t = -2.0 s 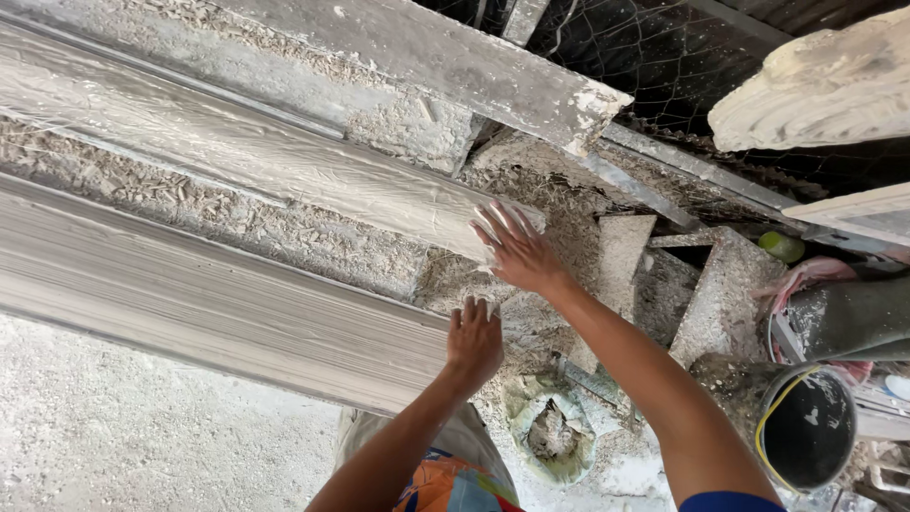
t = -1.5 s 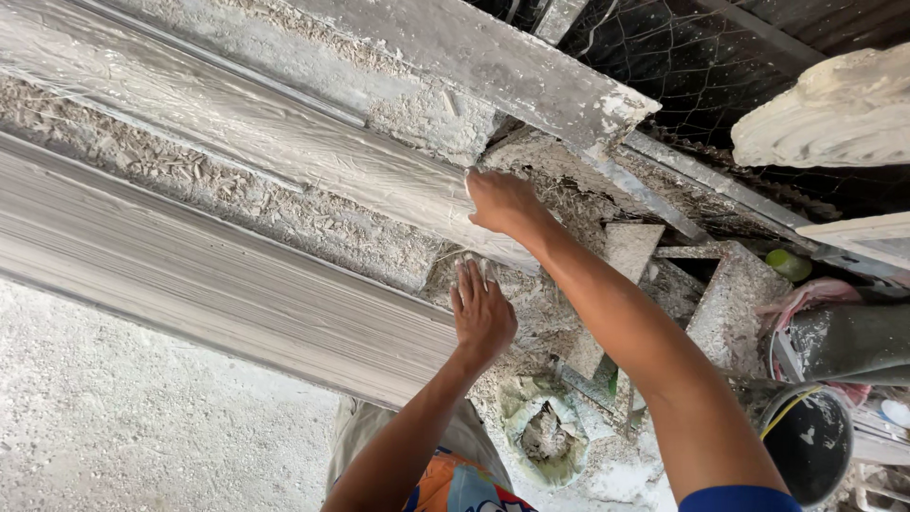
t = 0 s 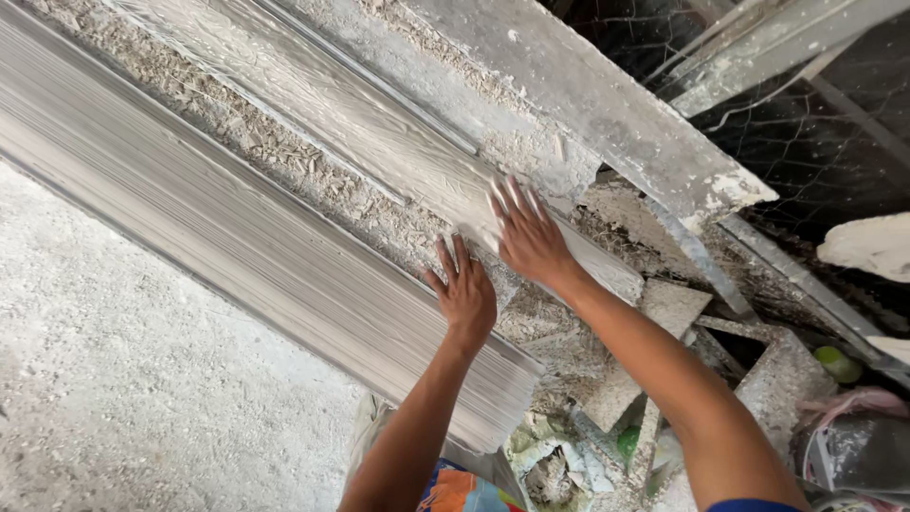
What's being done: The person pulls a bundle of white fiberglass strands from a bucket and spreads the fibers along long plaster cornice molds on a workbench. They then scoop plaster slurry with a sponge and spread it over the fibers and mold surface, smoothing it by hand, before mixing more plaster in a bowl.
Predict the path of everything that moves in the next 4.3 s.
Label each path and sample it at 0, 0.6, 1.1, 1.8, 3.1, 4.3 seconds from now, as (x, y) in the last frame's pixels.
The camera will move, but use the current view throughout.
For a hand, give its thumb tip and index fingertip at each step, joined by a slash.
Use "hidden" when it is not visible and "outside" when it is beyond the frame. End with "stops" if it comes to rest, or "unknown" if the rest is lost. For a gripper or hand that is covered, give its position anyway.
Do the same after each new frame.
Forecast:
left hand: (473, 280)/(472, 258) (446, 244)/(431, 214) (426, 241)/(419, 206) (382, 216)/(382, 186) (229, 99)/(211, 67) outside
right hand: (502, 236)/(495, 192) (454, 220)/(445, 174) (491, 282)/(489, 245) (461, 257)/(466, 254) (237, 57)/(222, 7) outside

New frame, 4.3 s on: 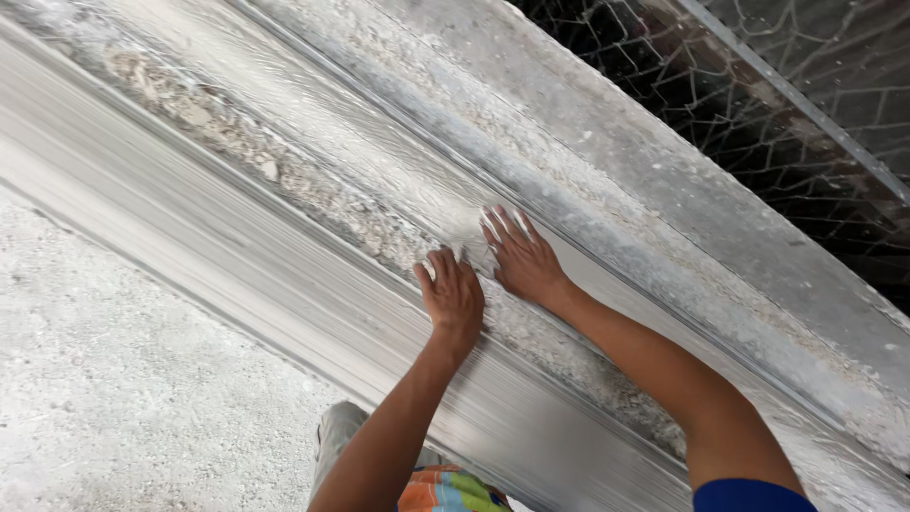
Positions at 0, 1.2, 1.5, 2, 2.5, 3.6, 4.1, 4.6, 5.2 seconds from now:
left hand: (465, 289)/(453, 264) (324, 179)/(329, 172) (268, 149)/(261, 134) (106, 36)/(92, 9) outside outside (344, 141)/(351, 106) (522, 270)/(526, 232) (688, 445)/(685, 422)
right hand: (498, 270)/(486, 222) (417, 204)/(412, 157) (309, 137)/(291, 83) (123, 0)/outside outside (164, 14)/outside (398, 170)/(426, 132) (577, 275)/(596, 242) (756, 413)/(774, 384)

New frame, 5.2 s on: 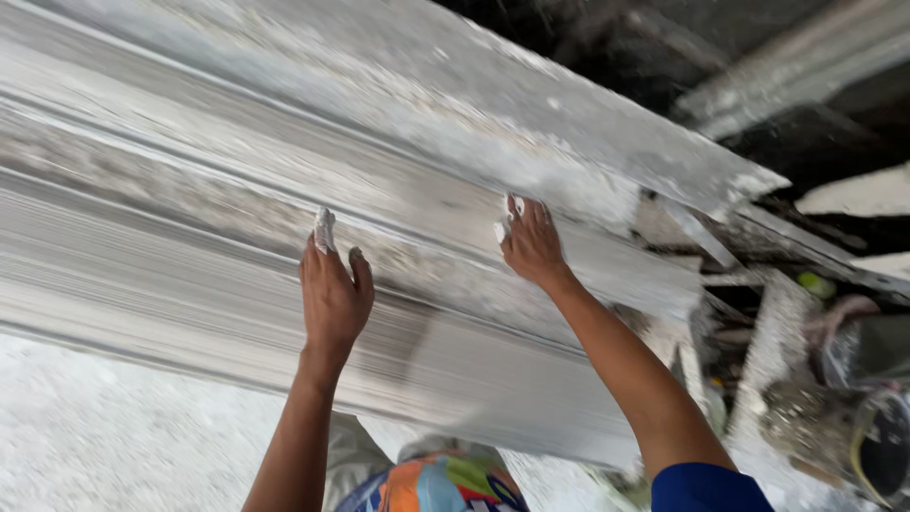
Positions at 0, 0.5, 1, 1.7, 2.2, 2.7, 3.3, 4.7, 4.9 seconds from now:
left hand: (357, 255)/(330, 224) (510, 307)/(496, 276) (454, 333)/(427, 304) (195, 335)/(116, 312) outside outside outside outside outside
right hand: (504, 235)/(512, 199) (646, 296)/(645, 267) (602, 294)/(590, 253) (381, 204)/(362, 157) (109, 96)/(71, 38) outside outside outside outside

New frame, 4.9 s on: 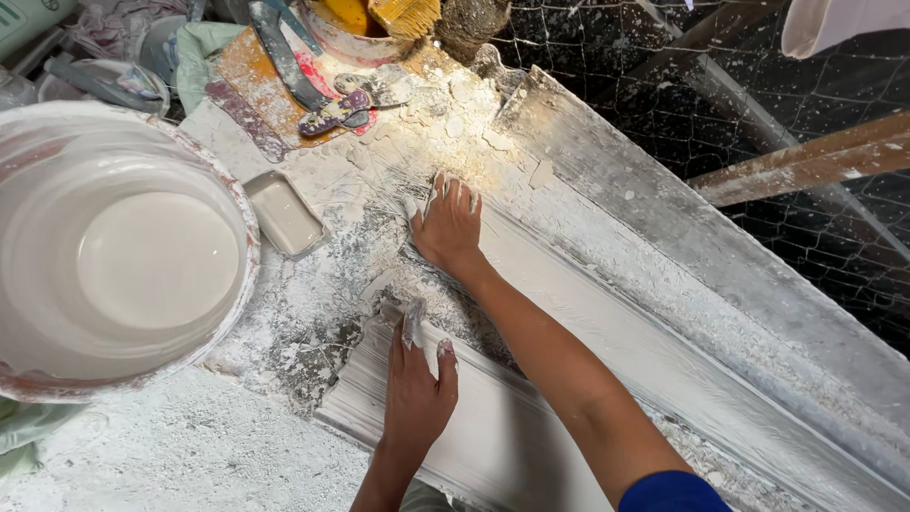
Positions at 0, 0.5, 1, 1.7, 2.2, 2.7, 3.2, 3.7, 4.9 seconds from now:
left hand: (448, 345)/(417, 305) (468, 346)/(446, 305) (587, 383)/(575, 361) (529, 281)/(534, 272) (511, 301)/(513, 270) (521, 313)/(523, 283) (631, 348)/(631, 308) (802, 443)/(809, 409) (798, 466)/(797, 430)
right hand: (410, 208)/(444, 174) (617, 344)/(638, 315) (680, 291)/(646, 285) (632, 348)/(636, 337) (530, 329)/(553, 292) (548, 336)/(570, 299) (807, 391)/(825, 383) outside outside

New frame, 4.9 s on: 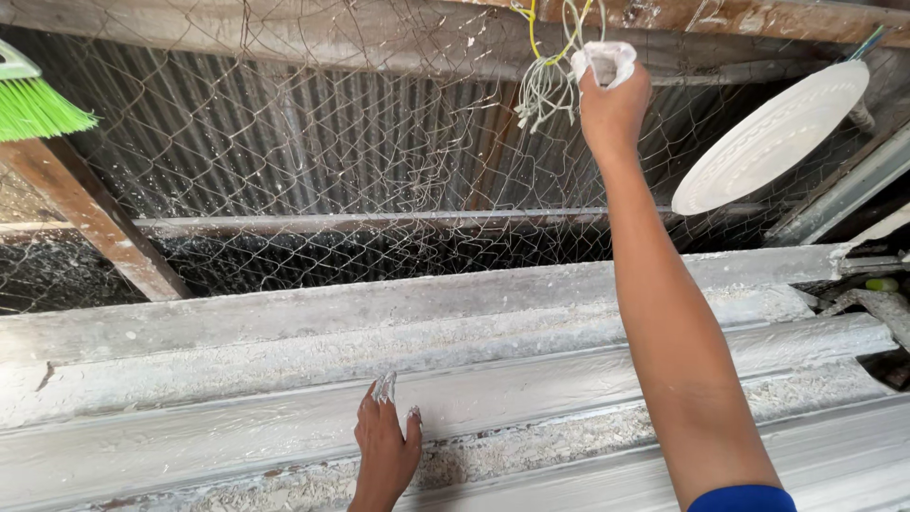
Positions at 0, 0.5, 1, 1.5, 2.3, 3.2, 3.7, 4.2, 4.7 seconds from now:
short white string loop: (583, 28) (580, 122) (571, 177) (352, 441) outside outside outside (30, 463) (34, 472)
left hand: (413, 417)/(392, 391) (409, 431)/(388, 406) (411, 438)/(387, 408) (324, 470)/(303, 459) outside outside outside outside outside
right hand: (586, 67)/(592, 55) (578, 131)/(579, 124) (561, 196)/(560, 201) (378, 456)/(372, 452) outside outside (8, 469)/outside (26, 473)/(29, 463) (24, 483)/(39, 466)

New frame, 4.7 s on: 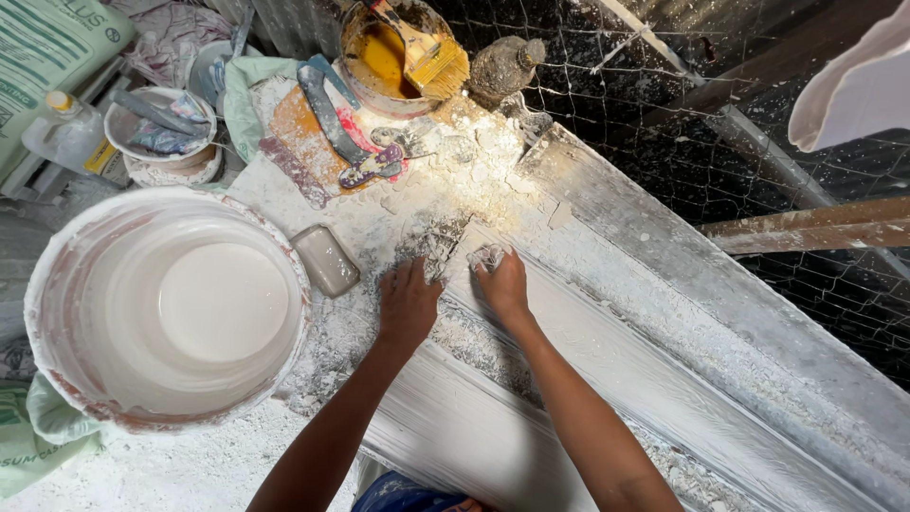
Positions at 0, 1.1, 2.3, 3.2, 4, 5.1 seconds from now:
left hand: (436, 289)/(434, 291) (506, 303)/(489, 279) (468, 286)/(457, 271) (450, 299)/(441, 290) (546, 324)/(543, 288) (151, 246)/(132, 231)
right hand: (476, 265)/(487, 257) (583, 355)/(603, 320) (498, 267)/(498, 249) (510, 312)/(516, 284) (553, 337)/(572, 303) (261, 291)/(266, 261)

